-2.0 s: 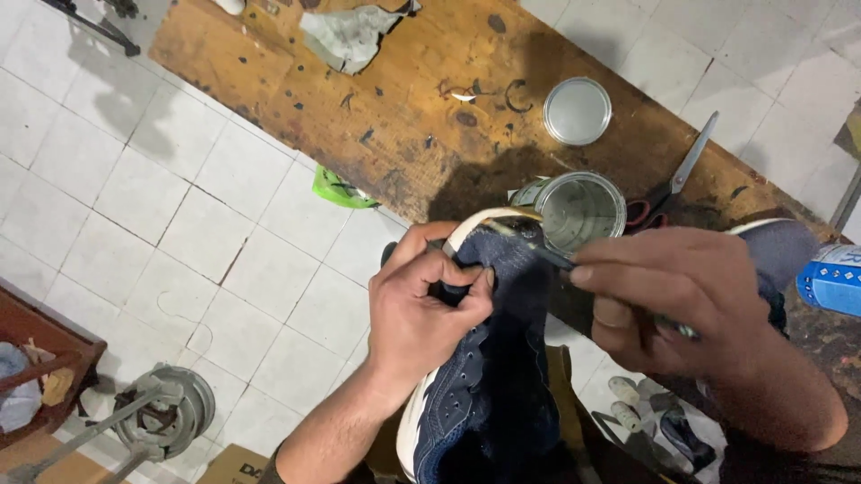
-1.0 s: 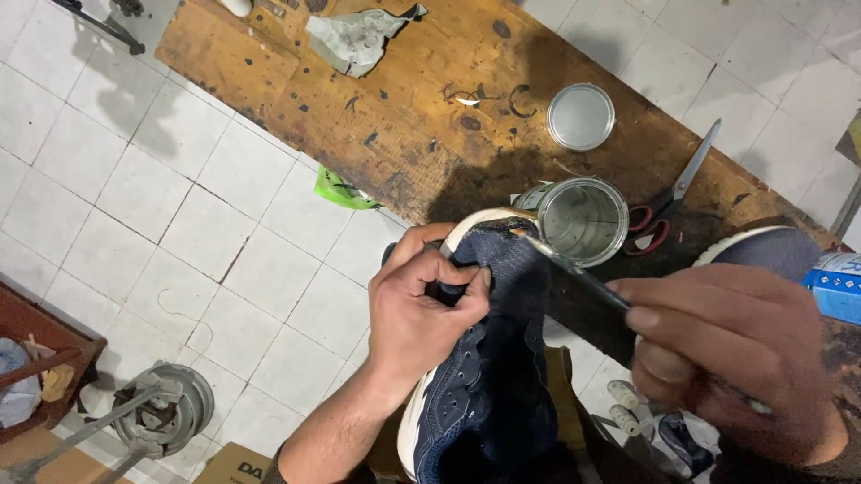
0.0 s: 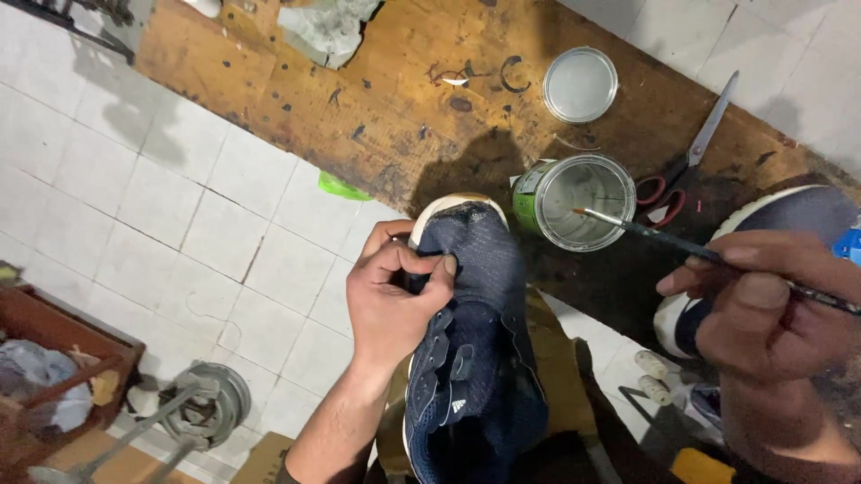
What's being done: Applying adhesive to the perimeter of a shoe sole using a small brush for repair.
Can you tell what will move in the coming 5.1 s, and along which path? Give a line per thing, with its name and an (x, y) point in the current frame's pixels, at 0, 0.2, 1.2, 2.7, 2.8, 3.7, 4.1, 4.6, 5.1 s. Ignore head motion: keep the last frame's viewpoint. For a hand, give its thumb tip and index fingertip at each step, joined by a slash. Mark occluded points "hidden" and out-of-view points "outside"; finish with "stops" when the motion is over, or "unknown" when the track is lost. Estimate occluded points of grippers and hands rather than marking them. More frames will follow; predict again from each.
navy blue sneaker with white sole: (472, 344) (474, 344) (463, 329) (487, 345) stops
small dark-handled brush: (706, 254) (716, 267) (625, 202) (696, 328) (657, 321) (568, 286) (542, 294) (548, 294) (551, 294)
left hand: (449, 260)/(436, 273) (448, 259)/(438, 272) (440, 253)/(431, 259) (469, 263)/(459, 270) stops
right hand: (769, 271)/(735, 261) (764, 280)/(734, 271) (634, 208)/(627, 196) (745, 365)/(688, 323) (696, 408)/(681, 336) (572, 327)/(574, 300) (547, 313)/(545, 311) stops

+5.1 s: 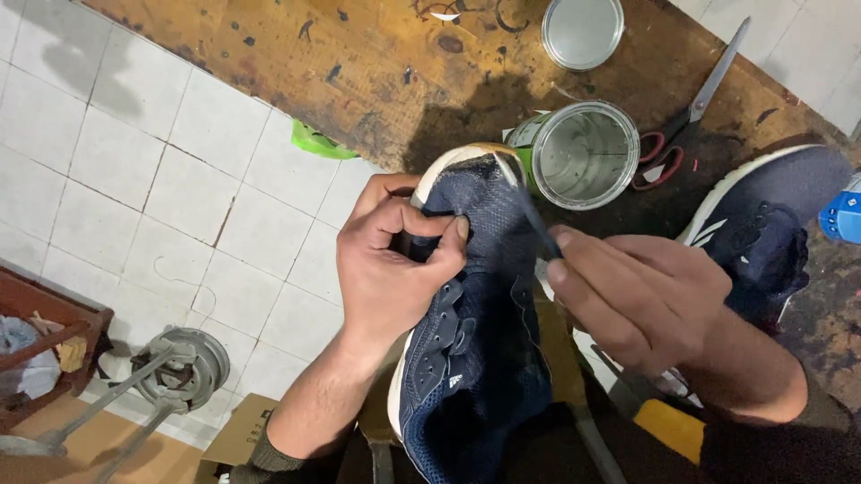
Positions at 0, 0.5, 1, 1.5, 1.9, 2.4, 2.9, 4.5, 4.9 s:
navy blue sneaker with white sole: (476, 312) (474, 313) (473, 317) (473, 318) (475, 318) (474, 320) (461, 324) (494, 280) (488, 278)
small dark-handled brush: (557, 255) (568, 259) (589, 267) (601, 283) (610, 263) (628, 255) (682, 272) (690, 252) (699, 255)
left hand: (463, 222)/(449, 231) (458, 222)/(444, 232) (449, 223)/(435, 238) (445, 226)/(432, 242) (449, 232)/(437, 243) (445, 235)/(434, 249) (420, 237)/(397, 250) (449, 191)/(440, 206) (444, 193)/(437, 204)
right hand: (556, 279)/(557, 273) (562, 296)/(568, 278) (584, 307)/(597, 286) (626, 307)/(593, 272) (608, 297)/(611, 273) (617, 291)/(629, 249) (726, 309)/(702, 263) (731, 261)/(701, 273) (737, 251)/(719, 259)

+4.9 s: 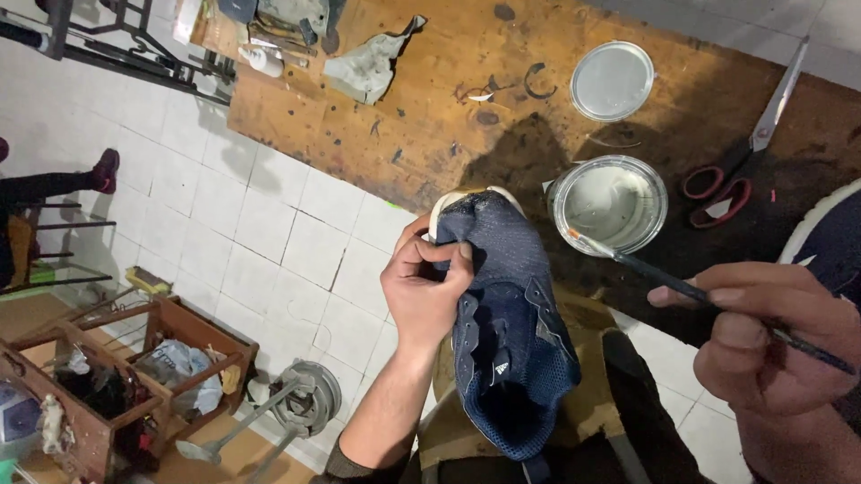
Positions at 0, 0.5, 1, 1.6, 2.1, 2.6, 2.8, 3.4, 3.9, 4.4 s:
navy blue sneaker with white sole: (506, 320) (501, 320) (494, 314) (497, 307) (502, 304) (505, 316) (508, 322) (507, 333) (500, 339) (498, 339)
small dark-handled brush: (705, 297) (676, 286) (699, 223) (647, 197) (784, 196) (841, 242) (714, 294) (671, 260) (561, 294) (536, 311)
left hand: (463, 248)/(457, 258) (463, 250)/(455, 260) (458, 248)/(453, 255) (463, 246)/(457, 251) (468, 244)/(459, 252) (482, 251)/(471, 262) (488, 259)/(475, 271) (493, 269)/(480, 277) (488, 274)/(473, 286) (487, 271)/(475, 282)
right hand: (747, 292)/(724, 301) (699, 295)/(691, 288) (701, 225)/(697, 216) (648, 202)/(647, 189) (811, 176)/(796, 175) (853, 276)/outside (772, 320)/(709, 318) (723, 232)/(676, 264) (577, 353)/(553, 304) (555, 371)/(529, 322)

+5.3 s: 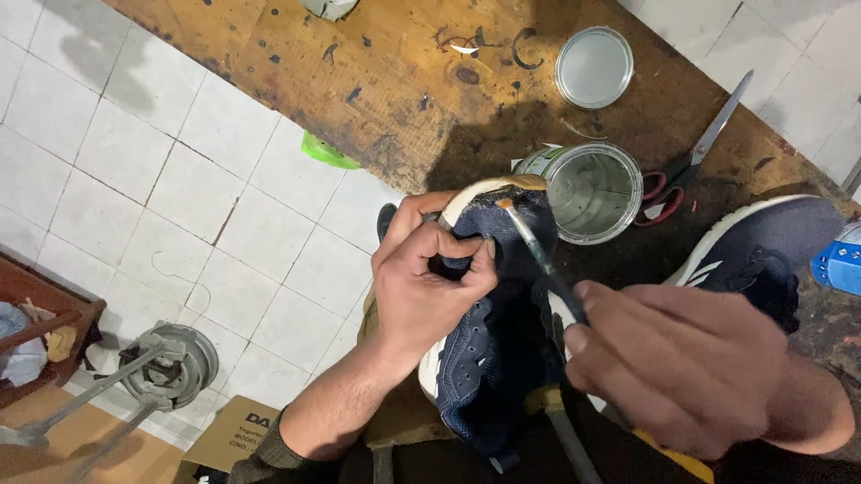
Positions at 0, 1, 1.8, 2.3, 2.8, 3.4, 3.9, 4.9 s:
navy blue sneaker with white sole: (495, 317) (491, 321) (494, 327) (486, 310) (466, 317) (474, 334) stops
small dark-handled brush: (579, 312) (570, 284) (564, 339) (614, 318) (714, 256) (708, 280) (624, 266) (696, 283)
left hand: (488, 244)/(475, 253) (486, 245)/(473, 256) (485, 250)/(472, 260) (466, 235)/(455, 244) (436, 221)/(429, 230) (442, 246)/(432, 257) (451, 253)/(437, 266) (445, 251)/(435, 259)
right hand: (571, 364)/(577, 333) (576, 330)/(563, 293) (555, 372)/(569, 357) (612, 358)/(617, 322) (761, 263)/(733, 258) (749, 295)/(726, 277) (630, 293)/(636, 272) (721, 324)/(708, 285)

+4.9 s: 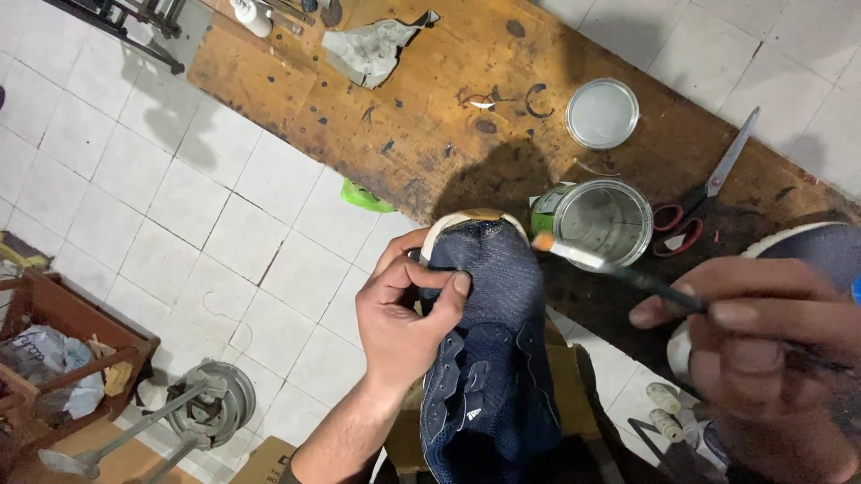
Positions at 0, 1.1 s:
navy blue sneaker with white sole: (490, 355) (492, 376)
small dark-handled brush: (693, 304) (596, 289)
left hand: (462, 278)/(452, 285) (467, 292)/(425, 301)
right hand: (719, 342)/(705, 306) (518, 380)/(557, 328)

